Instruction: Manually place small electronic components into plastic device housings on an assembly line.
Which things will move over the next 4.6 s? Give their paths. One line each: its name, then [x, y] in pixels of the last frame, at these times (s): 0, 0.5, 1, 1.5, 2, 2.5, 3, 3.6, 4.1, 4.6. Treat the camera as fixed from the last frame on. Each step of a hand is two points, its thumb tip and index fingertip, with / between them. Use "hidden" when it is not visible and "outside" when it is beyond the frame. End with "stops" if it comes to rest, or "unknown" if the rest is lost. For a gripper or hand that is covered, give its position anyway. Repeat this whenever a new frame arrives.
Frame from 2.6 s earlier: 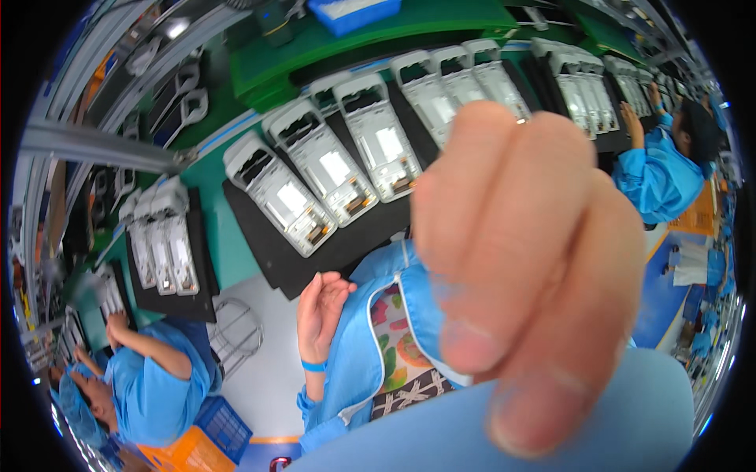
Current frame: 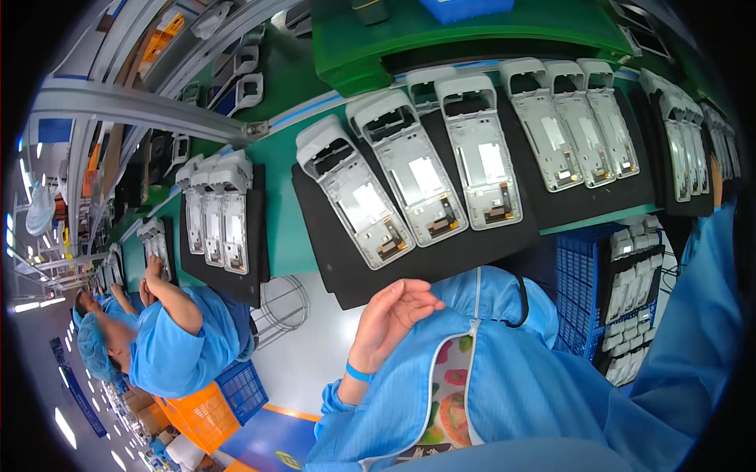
few small clear plastic parts: hidden [419, 246] [442, 230] [452, 228] [462, 227] [453, 221] [444, 214] [435, 221] hidden hidden
left hand: [393, 280]/[425, 283] [384, 224]/[438, 197] [407, 188]/[474, 177] [429, 184]/[493, 191] [458, 227]/[490, 194] [465, 211]/[490, 198] [418, 185]/[474, 178] [405, 184]/[469, 182] [408, 195]/[461, 195] [402, 225]/[419, 191]

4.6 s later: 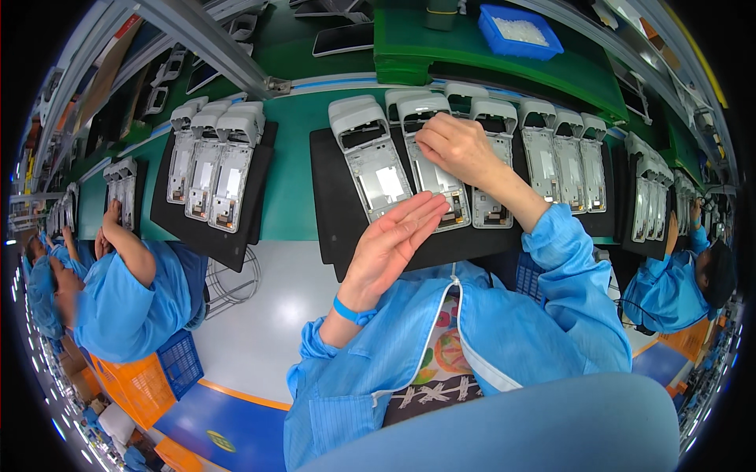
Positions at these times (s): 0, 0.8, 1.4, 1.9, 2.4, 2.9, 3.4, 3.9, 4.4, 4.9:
black foam tray with three white housings: [208, 183] [208, 183] [208, 183] [208, 183] [208, 183] [208, 183] [208, 183] [208, 183] [214, 181] [250, 193]
left hand: [416, 221]/[431, 194] [396, 212]/[416, 196] [387, 212]/[408, 192] [380, 206]/[412, 193] [374, 212]/[406, 201] [328, 232]/[355, 208] [281, 258]/[299, 234] [227, 276]/[231, 258] [201, 246]/[210, 233] [178, 254]/[191, 245]
right hand: [425, 144]/[425, 140] [431, 149]/[424, 142] [433, 149]/[429, 143] [422, 196]/[411, 185] [421, 222]/[415, 213] [369, 157]/[371, 154] [381, 158]/[372, 152] [304, 210]/[294, 188] [264, 179]/[274, 172] [317, 197]/[320, 183]

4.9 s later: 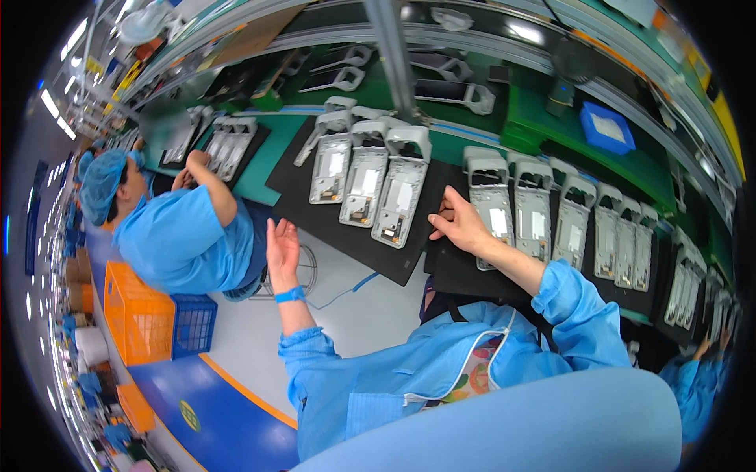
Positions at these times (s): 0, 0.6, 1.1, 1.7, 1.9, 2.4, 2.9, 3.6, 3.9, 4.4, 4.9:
black foam tray with three white housings: [363, 196] [504, 249] [515, 239] [529, 236] stops
few small clear plastic parts: hidden hidden hidden [535, 272] [540, 274] hidden hidden [526, 260] [528, 258] hidden hidden
left hand: [267, 222]/[284, 219] [374, 283]/[399, 283] [393, 277]/[406, 274] [515, 231]/[555, 249] [520, 231]/[559, 251] [543, 265]/[558, 258] [541, 277]/[554, 261] [519, 237]/[550, 241] [507, 227]/[543, 232] [512, 238]/[537, 229] [476, 248]/[486, 224]
right hand: [430, 217]/[436, 206] [582, 263]/[575, 232] [585, 247]/[591, 227] [564, 278]/[568, 270] [558, 282]/[561, 276] [549, 280]/[553, 274] [560, 224]/[562, 219] [563, 231]/[559, 218] [544, 260]/[549, 253] [531, 266]/[533, 259] [527, 214]/[526, 208]

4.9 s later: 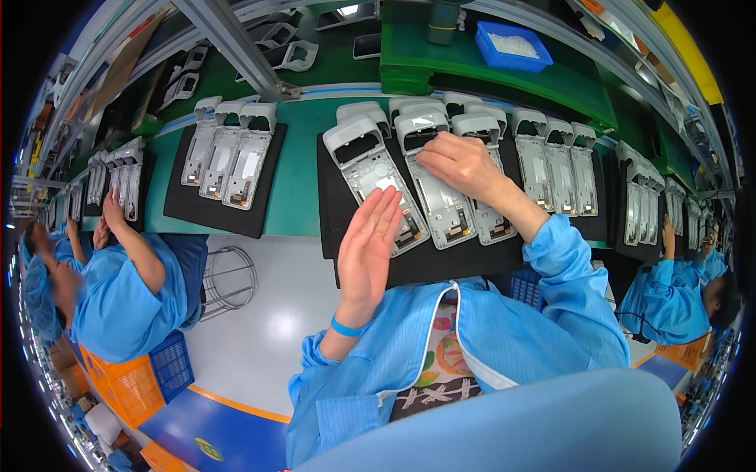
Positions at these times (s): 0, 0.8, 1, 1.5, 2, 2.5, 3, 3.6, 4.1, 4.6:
handful of small clear plastic parts: hidden hidden hidden hidden hidden hidden [500, 39] [470, 133] [422, 252] [429, 264]
left hand: [368, 222]/[380, 189] [315, 168]/[298, 136] [331, 157]/[320, 125] [338, 152]/[330, 119] [335, 162]/[321, 138] [330, 174]/[321, 145] [438, 183]/[459, 175] [442, 186]/[473, 178] [407, 217]/[448, 208] [406, 221]/[460, 226]
right hand: [430, 163]/[425, 157] [421, 176]/[417, 168] [444, 198]/[435, 184] [480, 234]/[485, 210] [529, 177]/[528, 163] [499, 48]/[490, 38] [501, 38]/[497, 34] [471, 226]/[449, 216] [443, 251]/[426, 242] [447, 262]/[428, 252]

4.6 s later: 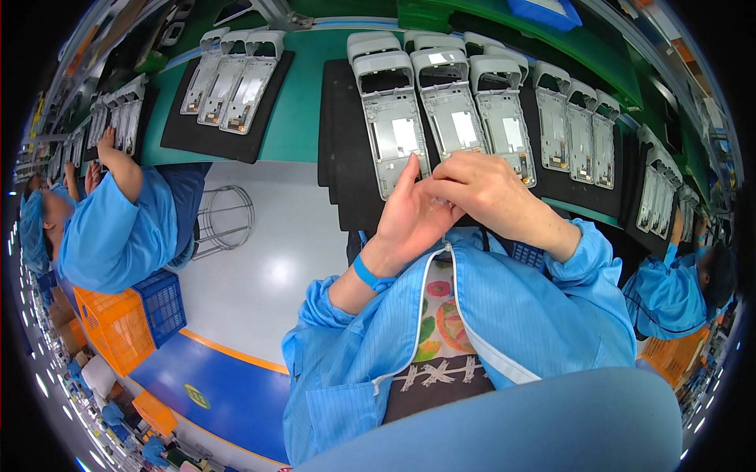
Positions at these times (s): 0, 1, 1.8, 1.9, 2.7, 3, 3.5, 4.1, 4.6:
black foam tray with three white housings: [224, 96] [224, 96] [224, 96] [224, 96] [224, 96] [220, 94] [250, 134] [279, 166] [416, 167]
handful of small clear plastic parts: [433, 203] [384, 251] [366, 252] [366, 251] [248, 194] [244, 183] [231, 211] hidden hidden
left hand: [413, 155]/[471, 166] [385, 230]/[415, 233] [369, 234]/[392, 236] [369, 234]/[390, 235] [232, 181]/[247, 163] [228, 171]/[243, 153] [216, 202]/[220, 191] [205, 225]/[208, 212] [305, 253]/[319, 235]
right hand: [453, 203]/[434, 188] [415, 163]/[409, 155] [402, 114]/[391, 105] [403, 114]/[391, 105] [280, 132]/[289, 124] [265, 109]/[273, 113] [294, 164]/[304, 162] [370, 209]/[364, 201] [535, 205]/[529, 196]

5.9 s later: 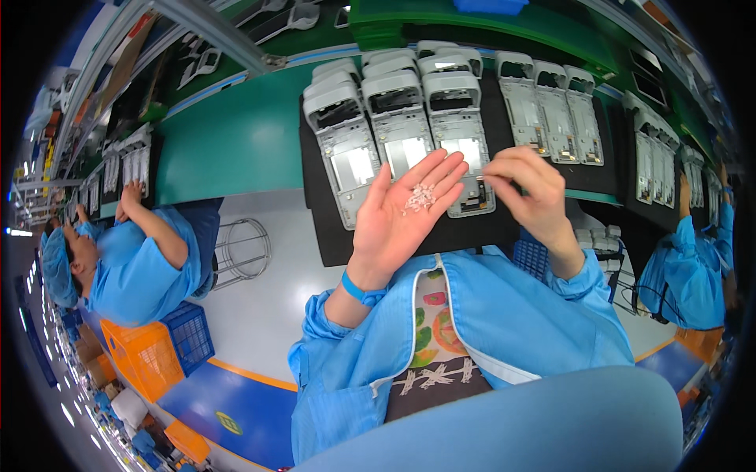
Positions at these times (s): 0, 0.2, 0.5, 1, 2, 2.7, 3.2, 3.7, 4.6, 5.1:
handful of small clear plastic parts: [421, 198] [439, 192] [446, 192] [435, 197] [421, 191] [417, 194] [408, 196] [388, 201] [380, 197] [376, 196]
left hand: [385, 162]/[442, 153] [404, 153]/[464, 153] [414, 153]/[471, 155] [429, 173]/[462, 158] [406, 168]/[448, 154] [395, 165]/[440, 156] [389, 169]/[425, 155] [376, 181]/[406, 158] [354, 171]/[398, 153] [344, 172]/[391, 153]
right hand: [491, 178]/[490, 169] [478, 184]/[474, 174] [474, 189]/[469, 177] [463, 159]/[465, 151] [465, 141]/[448, 124] [436, 181]/[425, 172] [424, 179]/[418, 170] [405, 128]/[400, 122] [404, 144]/[390, 134] [407, 186]/[390, 179]

